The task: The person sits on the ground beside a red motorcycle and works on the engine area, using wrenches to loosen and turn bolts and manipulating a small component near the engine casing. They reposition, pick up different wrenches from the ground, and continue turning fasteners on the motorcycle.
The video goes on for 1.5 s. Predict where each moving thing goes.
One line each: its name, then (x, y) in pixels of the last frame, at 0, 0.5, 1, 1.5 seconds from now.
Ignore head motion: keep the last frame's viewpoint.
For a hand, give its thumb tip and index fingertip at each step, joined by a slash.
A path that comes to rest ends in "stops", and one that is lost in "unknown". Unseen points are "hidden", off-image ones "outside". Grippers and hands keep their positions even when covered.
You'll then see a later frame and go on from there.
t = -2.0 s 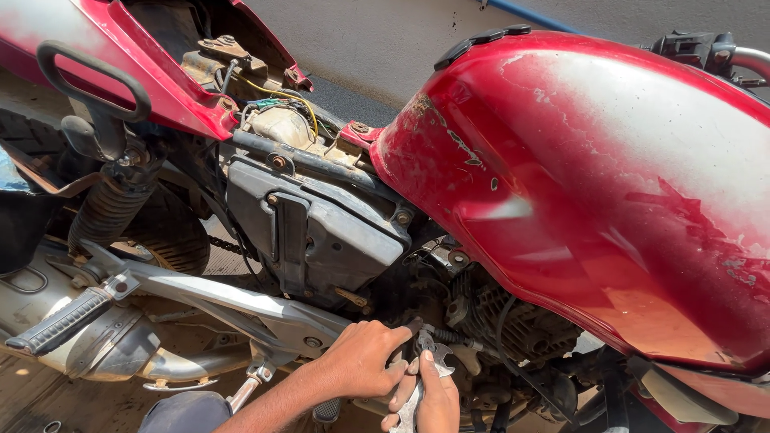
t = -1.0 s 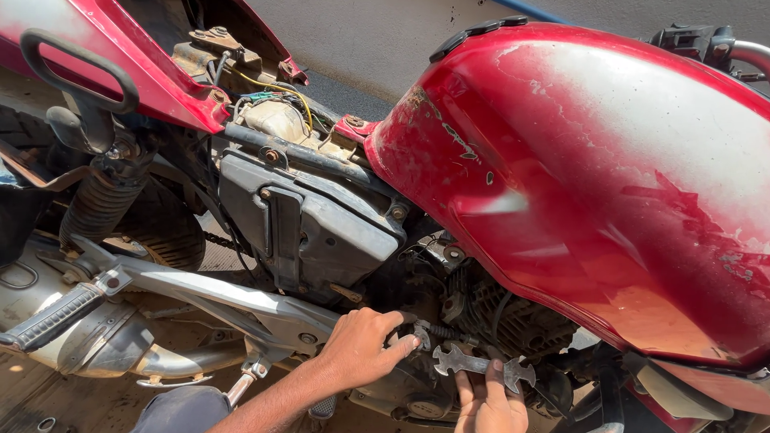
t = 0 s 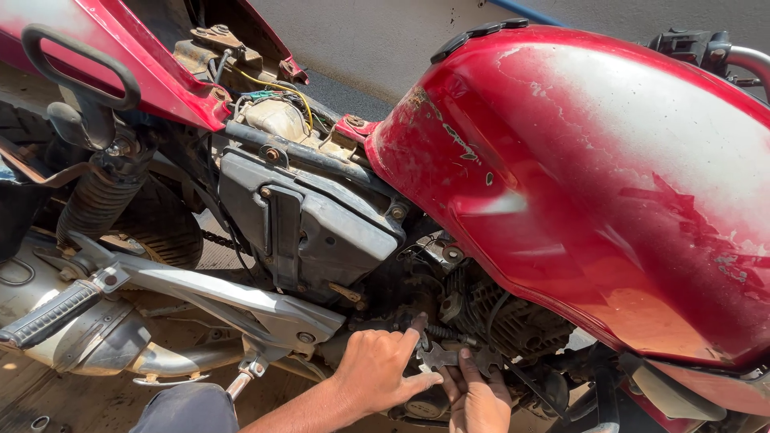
flat silver multi-size wrench: (458, 358) (443, 370) (458, 379) (492, 377)
left hand: (438, 381)/(403, 344) (407, 367)/(406, 331) (421, 368)/(399, 347) (428, 368)/(393, 356)
right hand: (469, 355)/(468, 352) (443, 369)/(446, 368) (456, 383)/(464, 370) (491, 377)/(494, 371)

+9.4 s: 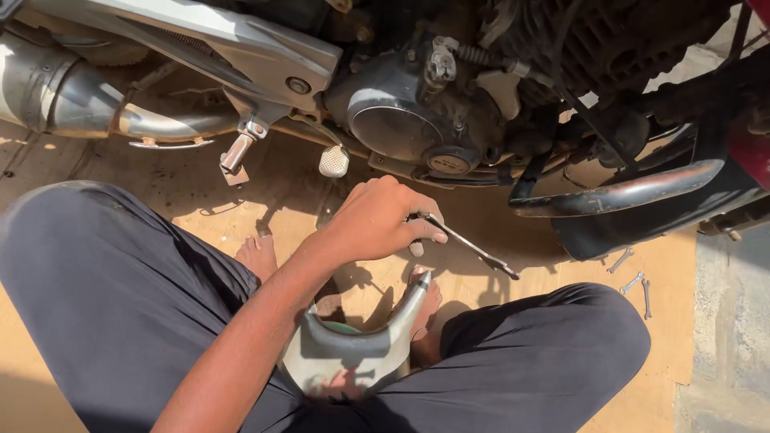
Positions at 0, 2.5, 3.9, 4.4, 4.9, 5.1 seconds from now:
flat silver multi-size wrench: (463, 242) (446, 228) (434, 187) (433, 209) (437, 222) (437, 222)
right hand: (732, 366)/(744, 340) (440, 239)/(447, 227) (433, 200)/(421, 208) (444, 217)/(417, 217) (451, 233)/(424, 236) (449, 233)/(421, 235)

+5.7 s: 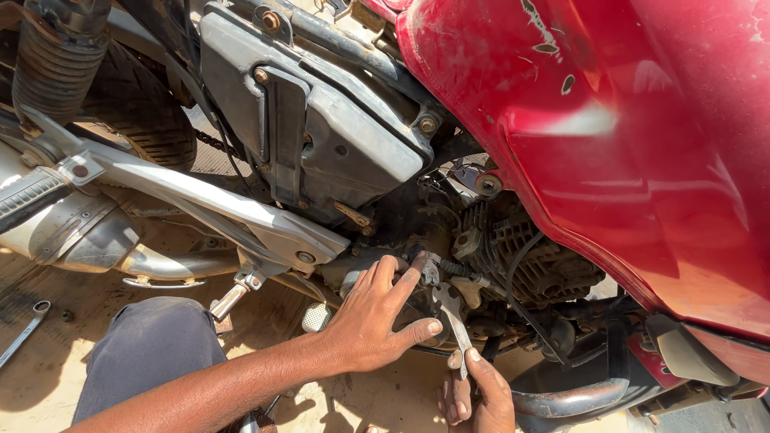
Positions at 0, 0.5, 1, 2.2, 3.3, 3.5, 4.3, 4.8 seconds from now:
flat silver multi-size wrench: (460, 334) (464, 336) (460, 333) (443, 343) (450, 344) (449, 343) (441, 338) (442, 340)
left hand: (438, 328)/(417, 261) (434, 319)/(418, 266) (427, 326)/(414, 280) (426, 331)/(412, 275) (416, 318)/(410, 274) (415, 321)/(409, 274) (413, 324)/(409, 255) (413, 326)/(409, 272)
right hand: (477, 350)/(451, 362) (480, 349)/(463, 369) (475, 346)/(461, 373) (451, 325)/(421, 327) (466, 331)/(441, 316) (463, 335)/(438, 320) (448, 326)/(431, 317) (446, 327)/(426, 316)

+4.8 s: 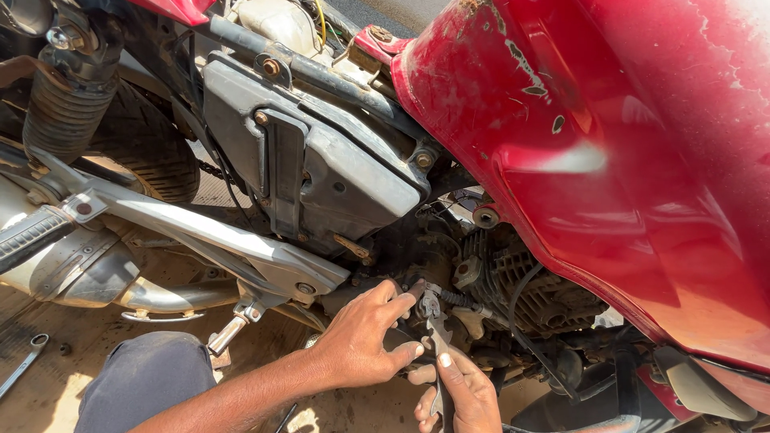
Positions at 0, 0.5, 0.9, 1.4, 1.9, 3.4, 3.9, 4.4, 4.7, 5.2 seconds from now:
flat silver multi-size wrench: (444, 368) (443, 368) (441, 359) (437, 365) (462, 367) (483, 315) (478, 309) (479, 309) (481, 315) (478, 319)
left hand: (414, 355)/(411, 299) (406, 354)/(414, 305) (421, 345)/(412, 323) (416, 358)/(408, 337) (387, 338)/(410, 321) (445, 334)/(418, 320) (446, 328)/(424, 310) (449, 328)/(429, 310) (451, 333)/(432, 309) (441, 334)/(416, 320)
right hand: (448, 354)/(428, 342) (450, 345)/(425, 358) (450, 339)/(430, 359) (447, 342)/(415, 339) (451, 347)/(435, 352) (467, 317)/(467, 308) (461, 305)/(454, 303) (459, 310)/(455, 316) (461, 317)/(458, 316) (460, 335)/(481, 314)

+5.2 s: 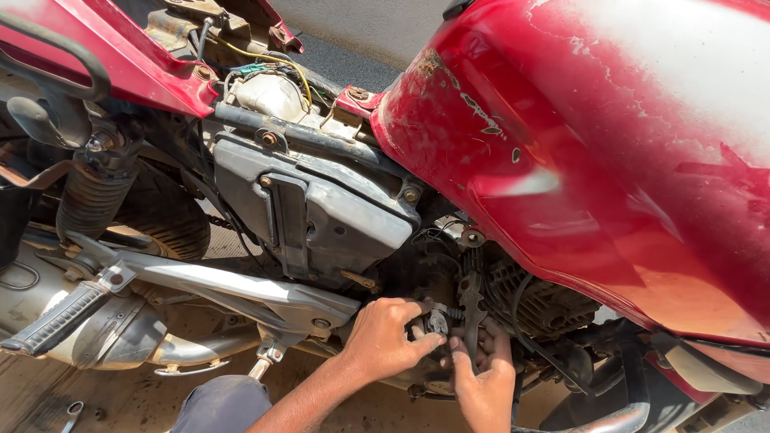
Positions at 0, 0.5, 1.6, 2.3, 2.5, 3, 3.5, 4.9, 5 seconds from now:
flat silver multi-size wrench: (472, 324) (464, 335) (463, 360) (465, 363) (464, 363) (450, 366) (438, 378) (396, 341) (397, 337)
left hand: (436, 342)/(413, 332) (431, 342)/(415, 324) (427, 356)/(415, 318) (425, 359)/(418, 295) (423, 362)/(415, 307) (422, 365)/(417, 298) (407, 349)/(399, 345) (391, 348)/(377, 341) (386, 338)/(375, 332)
right hand: (458, 341)/(475, 318) (465, 342)/(468, 327) (470, 362)/(458, 364) (468, 357)/(453, 357) (470, 353)/(452, 358) (452, 346)/(437, 362) (445, 349)/(426, 361) (410, 334)/(401, 347) (410, 331)/(396, 347)

